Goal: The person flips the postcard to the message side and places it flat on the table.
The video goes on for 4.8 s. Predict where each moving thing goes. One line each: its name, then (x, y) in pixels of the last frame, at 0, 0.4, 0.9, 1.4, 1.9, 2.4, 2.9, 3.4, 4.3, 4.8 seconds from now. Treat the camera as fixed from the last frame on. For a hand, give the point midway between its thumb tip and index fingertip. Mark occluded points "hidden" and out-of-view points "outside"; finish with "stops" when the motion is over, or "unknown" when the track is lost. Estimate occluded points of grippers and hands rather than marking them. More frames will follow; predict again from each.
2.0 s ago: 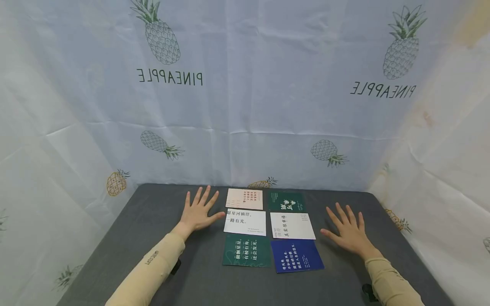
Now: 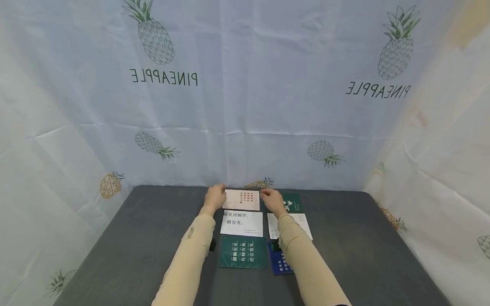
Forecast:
left hand: (224, 190) (221, 197) (222, 198) (221, 197) (222, 198) (224, 188) (227, 190) (225, 203) (224, 205) (238, 190)
right hand: (261, 194) (260, 203) (259, 204) (260, 205) (262, 203) (263, 194) (260, 196) (258, 206) (257, 204) (270, 193)

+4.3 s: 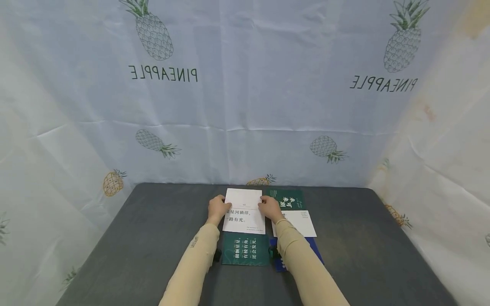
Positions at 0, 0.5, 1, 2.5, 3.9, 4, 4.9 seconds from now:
left hand: (226, 203) (240, 187) (262, 187) (266, 185) (274, 212) (273, 211) (273, 204)
right hand: (260, 202) (273, 190) (300, 196) (309, 191) (306, 208) stops

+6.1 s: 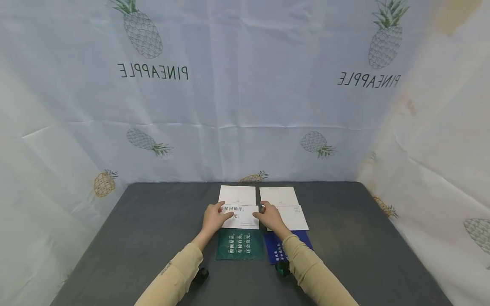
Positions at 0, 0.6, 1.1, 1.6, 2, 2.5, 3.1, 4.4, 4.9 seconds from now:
white postcard with two lines of black text: (239, 217) (236, 218) (238, 215) (238, 210) (239, 204) (235, 211) (236, 215) (232, 216) (232, 216)
left hand: (228, 210) (219, 215) (221, 214) (218, 207) (217, 204) (214, 213) (219, 219) (230, 208) (257, 207)
right hand: (257, 210) (257, 216) (258, 216) (258, 207) (260, 203) (256, 214) (255, 219) (265, 204) (297, 208)

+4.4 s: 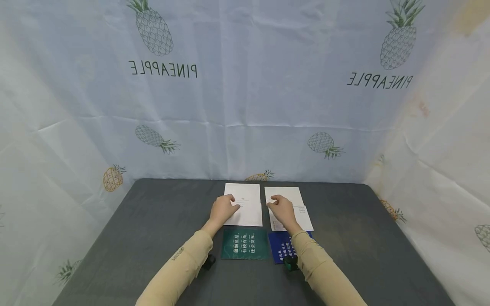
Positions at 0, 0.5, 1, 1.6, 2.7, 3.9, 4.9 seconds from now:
off-white postcard with one line of calligraphy: (300, 218) (300, 218) (291, 219) (291, 219) (289, 211) (290, 217) (290, 219)
left hand: (236, 206) (263, 206) (274, 221) (272, 219) (270, 209) (272, 227) (270, 220)
right hand: (270, 203) (302, 208) (314, 217) (313, 219) (315, 209) (310, 220) (309, 218)

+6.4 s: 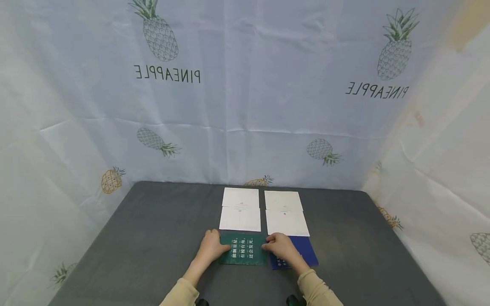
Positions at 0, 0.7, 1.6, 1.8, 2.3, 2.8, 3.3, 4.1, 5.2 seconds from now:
teal green postcard with three lines of white text: (243, 249) (243, 249) (243, 230) (244, 227) (239, 239) (240, 244) stops
blue postcard with white text: (301, 250) (301, 250) (301, 250) (301, 250) (301, 250) (301, 250) (301, 250) (301, 250) (291, 249)
left hand: (223, 246) (223, 246) (223, 229) (223, 231) (218, 237) (219, 245) (219, 249) (232, 236) (272, 259)
right hand: (265, 247) (262, 245) (267, 228) (264, 232) (259, 244) (259, 249) (259, 250) (266, 234) (313, 250)

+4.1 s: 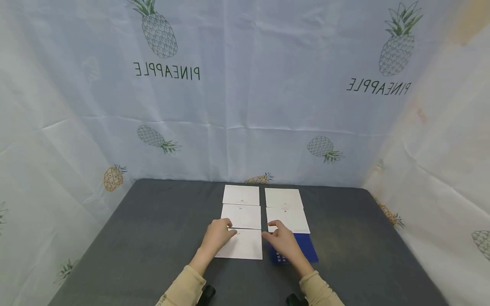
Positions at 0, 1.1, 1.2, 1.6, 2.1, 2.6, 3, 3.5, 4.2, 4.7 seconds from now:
blue postcard with white text: (304, 247) (289, 247) (290, 248) (290, 247) (292, 248) (291, 248) (297, 245) (293, 243) stops
left hand: (232, 233) (272, 257) (273, 257) (275, 254) (273, 253) (271, 253) (274, 252) (274, 252) stops
right hand: (266, 232) (313, 247) (314, 248) (315, 252) (315, 255) (317, 253) (325, 241) (319, 250) (317, 254) (317, 254)

